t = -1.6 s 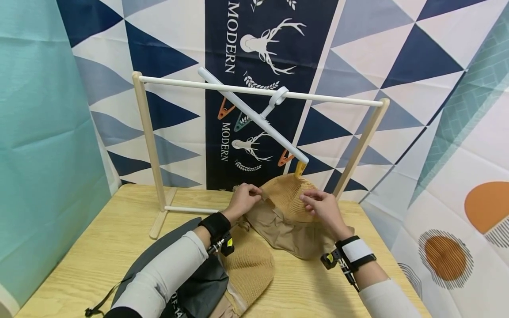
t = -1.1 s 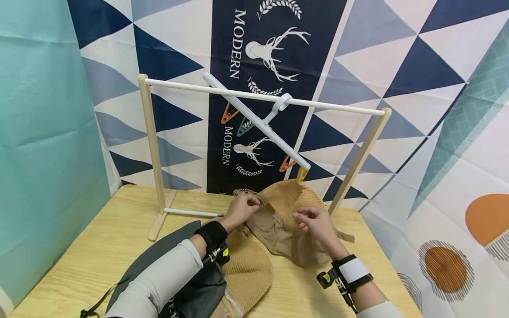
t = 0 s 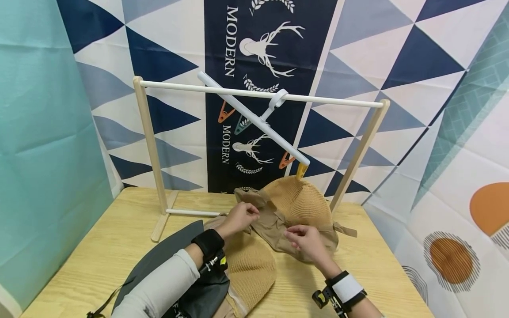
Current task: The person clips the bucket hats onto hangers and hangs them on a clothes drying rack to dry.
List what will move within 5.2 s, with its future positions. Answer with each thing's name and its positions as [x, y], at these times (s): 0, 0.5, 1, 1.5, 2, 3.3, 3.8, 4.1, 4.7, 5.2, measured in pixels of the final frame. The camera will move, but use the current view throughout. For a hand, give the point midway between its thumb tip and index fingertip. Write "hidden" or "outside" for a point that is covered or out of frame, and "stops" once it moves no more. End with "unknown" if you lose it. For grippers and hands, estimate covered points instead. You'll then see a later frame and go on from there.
left hand: [267, 216] [264, 224] [262, 231] [262, 240] [261, 246] [260, 252] stops
right hand: [294, 232] [288, 244] [280, 256] [279, 274] [280, 281] stops

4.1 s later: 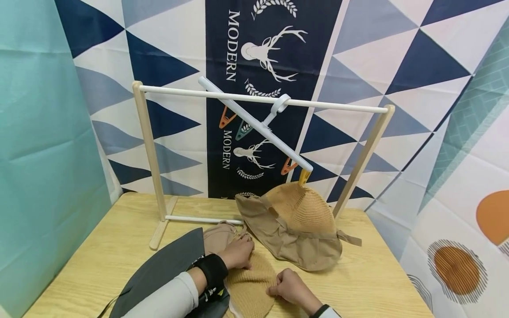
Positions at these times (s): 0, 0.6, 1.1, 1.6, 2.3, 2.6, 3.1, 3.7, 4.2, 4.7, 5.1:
straw bucket hat with beige fabric brim: [247, 284] [247, 284] [246, 284] [246, 284] [246, 285] [246, 286] [245, 285] [248, 281] [251, 276] [252, 271] [253, 269]
left hand: [262, 261] [262, 261] [263, 261] [262, 261] [262, 260] [264, 261] [266, 258] [264, 247] [266, 238] [266, 233] [267, 232]
right hand: [281, 292] [280, 292] [280, 293] [279, 293] [279, 293] [281, 293] [281, 289] [283, 276] [284, 265] [285, 254] [283, 249]

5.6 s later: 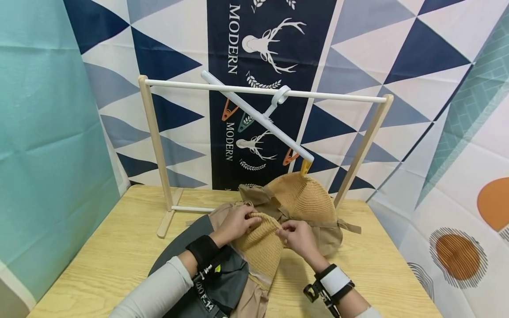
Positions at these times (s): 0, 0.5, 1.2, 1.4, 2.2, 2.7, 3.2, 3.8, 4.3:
straw bucket hat with beige fabric brim: [257, 254] [258, 251] [259, 246] [258, 244] [260, 240] [260, 235] [260, 232] [263, 226] [265, 221]
left hand: [269, 219] [271, 216] [273, 208] [271, 205] [271, 199] [270, 196] [270, 191] [272, 186] [274, 183]
right hand: [286, 232] [287, 231] [289, 222] [289, 218] [291, 213] [291, 212] [293, 206] [295, 196] [299, 187]

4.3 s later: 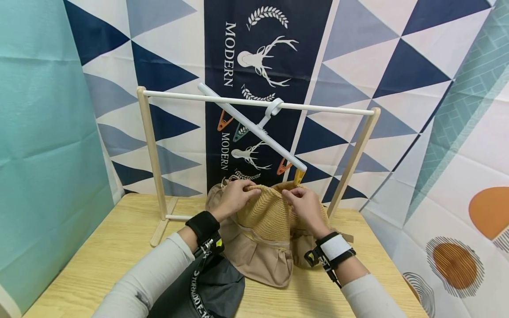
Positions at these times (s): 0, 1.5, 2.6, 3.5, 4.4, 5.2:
straw bucket hat with beige fabric brim: [259, 229] [260, 217] [257, 220] [257, 221] [262, 217] [267, 215]
left hand: [268, 191] [270, 181] [270, 186] [268, 186] [274, 178] [276, 173]
right hand: [292, 194] [294, 169] [286, 163] [288, 166] [288, 168] [286, 170]

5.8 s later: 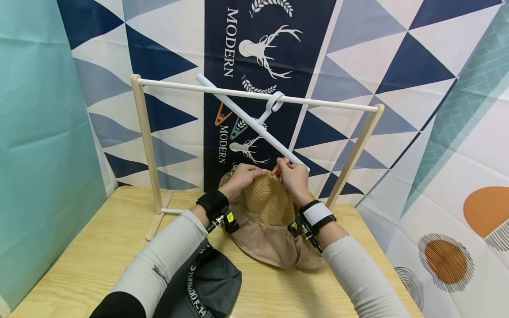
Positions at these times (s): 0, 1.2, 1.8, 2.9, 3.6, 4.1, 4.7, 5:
left hand: [274, 172] [268, 172] [267, 172] [264, 172] [259, 176] [257, 182] [256, 188] [253, 191]
right hand: [287, 166] [285, 168] [283, 169] [286, 176] [286, 185] [283, 191] [281, 198] [280, 200]

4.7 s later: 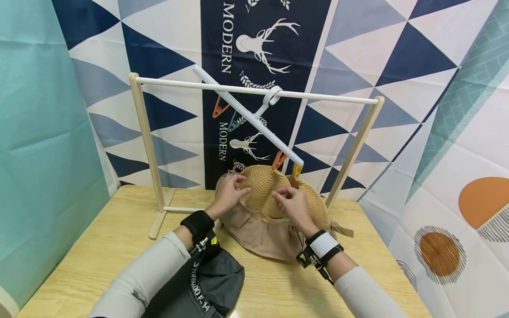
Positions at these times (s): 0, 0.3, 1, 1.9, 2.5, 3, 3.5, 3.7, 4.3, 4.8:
left hand: [256, 184] [254, 187] [248, 200] [239, 220] [232, 236] [230, 243] [228, 249] [229, 251] [231, 260] [228, 260]
right hand: [282, 194] [280, 196] [274, 212] [259, 235] [253, 251] [250, 261] [246, 271] [246, 274] [246, 280] [247, 282]

